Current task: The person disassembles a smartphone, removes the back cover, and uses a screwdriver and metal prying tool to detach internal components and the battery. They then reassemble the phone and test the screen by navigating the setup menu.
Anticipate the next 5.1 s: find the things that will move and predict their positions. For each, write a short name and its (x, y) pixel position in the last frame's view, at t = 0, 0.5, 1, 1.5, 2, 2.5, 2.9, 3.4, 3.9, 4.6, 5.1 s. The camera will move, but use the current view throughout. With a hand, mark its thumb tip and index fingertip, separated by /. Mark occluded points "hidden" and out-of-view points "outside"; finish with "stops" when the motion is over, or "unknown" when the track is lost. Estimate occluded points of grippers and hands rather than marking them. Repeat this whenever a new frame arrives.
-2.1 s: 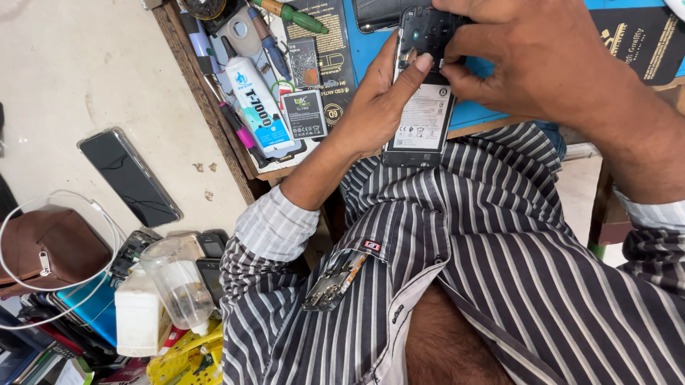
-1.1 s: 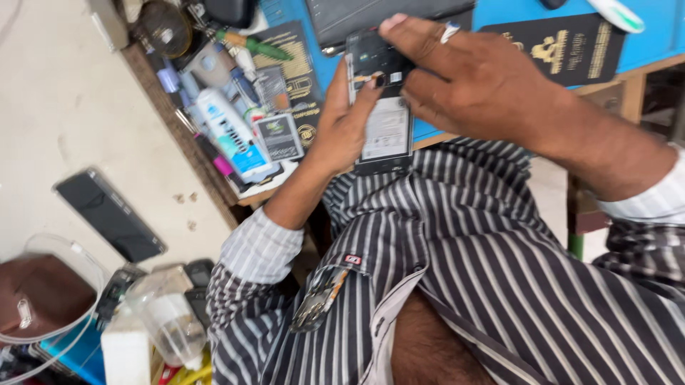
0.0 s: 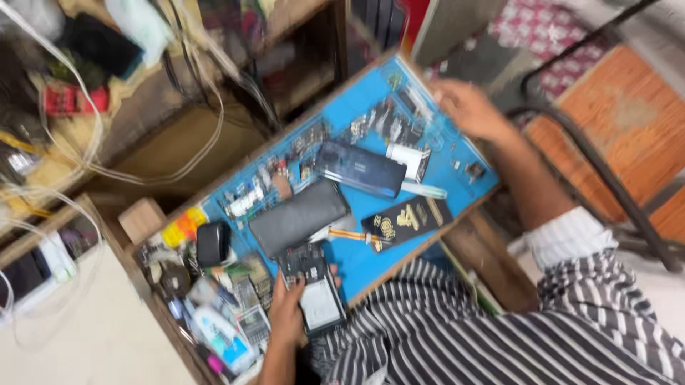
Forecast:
opened Nokia smartphone with exposed battery: (312, 289) (313, 303) (286, 321) (228, 370) (247, 349) (266, 319) (273, 304) (279, 296) (284, 294) (286, 292) (289, 291)
black phone screen panel: (299, 216) (299, 216) (299, 216) (304, 232) (341, 184) (295, 258) (276, 265) stops
long metal tweezers: hidden hidden hidden hidden hidden (274, 227) (274, 227) (288, 216) (324, 196) (287, 263) (292, 264)
left hand: (302, 275)/(305, 253) (298, 290)/(304, 271) (266, 318)/(270, 295) (205, 378)/(214, 347) (228, 349)/(235, 318) (242, 317)/(260, 291) (245, 299)/(271, 275) (252, 290)/(276, 266) (258, 284)/(281, 264) (259, 280)/(286, 259) (263, 279)/(288, 260)
right hand: (432, 92)/(425, 81) (427, 115)/(423, 102) (420, 120)/(425, 109) (347, 238)/(314, 217) (361, 205)/(344, 173) (346, 255)/(318, 232) (320, 193)/(315, 188) (336, 183)/(337, 179) (351, 183)/(352, 174) (293, 262)/(293, 255) (292, 269)/(293, 260)

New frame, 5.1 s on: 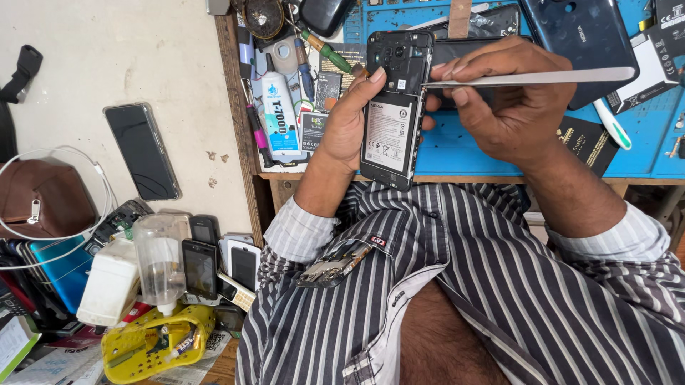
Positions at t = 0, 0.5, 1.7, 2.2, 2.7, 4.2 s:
opened Nokia smartphone with exposed battery: (395, 109) (396, 110) (404, 103) stops
long metal tweezers: (530, 78) (521, 83) (494, 75) (490, 82) (485, 82) (484, 97)
left hand: (377, 72)/(420, 71) (381, 74)/(420, 78) (405, 90)/(421, 70) (410, 97)/(426, 72) (410, 95)/(432, 78) (416, 103)/(426, 71)
right hand: (452, 85)/(460, 75) (449, 89)/(456, 79) (468, 77)/(479, 64) (461, 81)/(478, 71) (466, 83)/(486, 68) (461, 91)/(481, 78)

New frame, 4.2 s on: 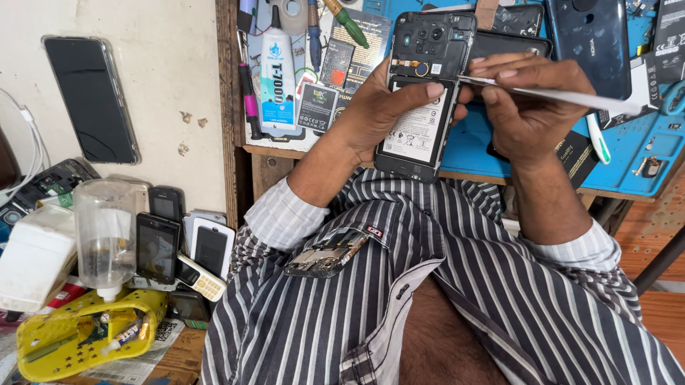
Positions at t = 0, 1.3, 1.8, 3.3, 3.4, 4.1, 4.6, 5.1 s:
opened Nokia smartphone with exposed battery: (425, 94) (426, 96) (430, 103) (431, 98) (431, 99) (440, 97) (439, 135) (441, 147)
long metal tweezers: (550, 94) (528, 103) (555, 86) (552, 75) (554, 75) (559, 78) (535, 83) (516, 93)
left hand: (439, 92)/(447, 61) (440, 85)/(451, 67) (440, 94)/(453, 71) (441, 89)/(473, 77) (440, 88)/(471, 76) (455, 105)/(399, 24) (439, 151)/(410, 76) (444, 164)/(453, 110)
right hand: (490, 87)/(510, 77) (476, 87)/(496, 78) (476, 89)/(499, 76) (490, 73)/(523, 58) (490, 71)/(524, 58) (505, 83)/(527, 64) (485, 103)/(494, 93) (469, 115)/(477, 111)

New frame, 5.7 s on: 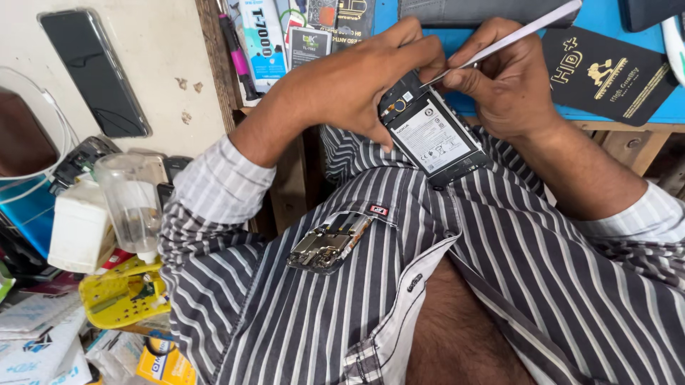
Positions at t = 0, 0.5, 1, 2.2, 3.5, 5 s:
opened Nokia smartphone with exposed battery: (423, 115) (417, 119) (417, 117) (397, 101) (417, 92) (393, 88)
long metal tweezers: (501, 44) (501, 80) (496, 86) (503, 18) (532, 14) (507, 61)
left hand: (396, 151)/(433, 72) (381, 145)/(418, 70) (376, 140)/(424, 67) (356, 130)/(438, 36) (362, 125)/(416, 24) (347, 116)/(404, 19)
right hand: (450, 74)/(461, 67) (437, 94)/(455, 82) (431, 97)/(452, 83) (411, 61)/(437, 30) (429, 48)/(461, 15) (432, 42)/(446, 17)

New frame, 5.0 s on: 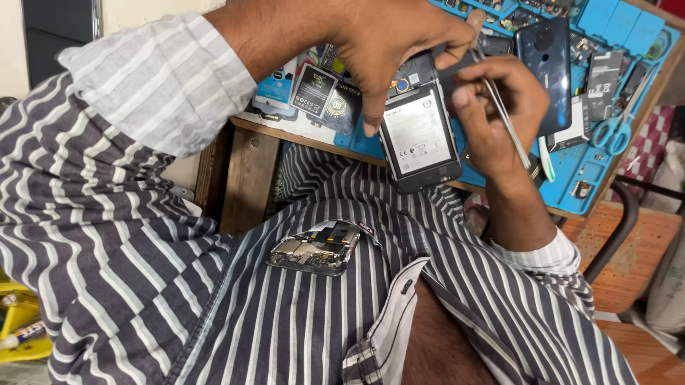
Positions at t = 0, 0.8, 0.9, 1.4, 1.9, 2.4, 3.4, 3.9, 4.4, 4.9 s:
opened Nokia smartphone with exposed battery: (413, 115) (428, 99) (444, 88) (466, 64) (469, 67) (457, 65) (460, 44) (458, 45) (464, 43) (465, 50)
long metal tweezers: (503, 111) (497, 101) (512, 104) (545, 81) (535, 95) (533, 83) (504, 115) (500, 116) (501, 117) (499, 121)
left hand: (364, 132)/(435, 69) (389, 116)/(450, 30) (419, 95)/(439, 14) (446, 88)/(451, 32) (449, 98)/(451, 6) (445, 107)/(459, 47) (473, 112)/(442, 5) (470, 112)/(439, 11) (472, 119)/outside (477, 124)/(451, 7)
right hand: (456, 87)/(464, 75) (448, 73)/(439, 72) (471, 65)/(457, 57) (517, 49)/(509, 32) (495, 57)/(498, 52) (510, 52)/(511, 37) (481, 75)/(475, 80) (479, 75)/(474, 82) (483, 74)/(482, 78) (483, 80)/(481, 80)

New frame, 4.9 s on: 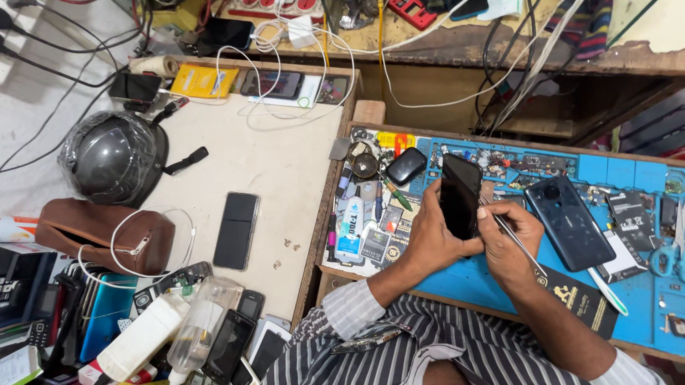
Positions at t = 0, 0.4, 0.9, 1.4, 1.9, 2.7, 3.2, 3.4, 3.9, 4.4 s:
opened Nokia smartphone with exposed battery: (460, 197) (469, 191) (495, 234) (465, 223) (461, 213) (449, 236) (471, 255) (475, 256) stops
long metal tweezers: (514, 237) (523, 234) (601, 280) (614, 294) (557, 255) (547, 253) hidden hidden hidden hidden
left hand: (487, 240)/(441, 178) (490, 233)/(447, 171) (522, 249)/(487, 215) (496, 239)/(466, 201) (472, 250)/(444, 188) (454, 243)/(477, 227) (470, 252)/(497, 256) (475, 256)/(496, 257) (479, 261)/(498, 257) (473, 258)/(500, 263)
right hand: (482, 211)/(482, 212) (490, 207)/(490, 207) (537, 244)/(548, 246) (581, 279)/(592, 283) (571, 285)/(583, 287) (529, 290)/(545, 286) (522, 249)/(526, 223) (497, 246)/(501, 215) (500, 245)/(502, 215) (503, 239)/(499, 219)

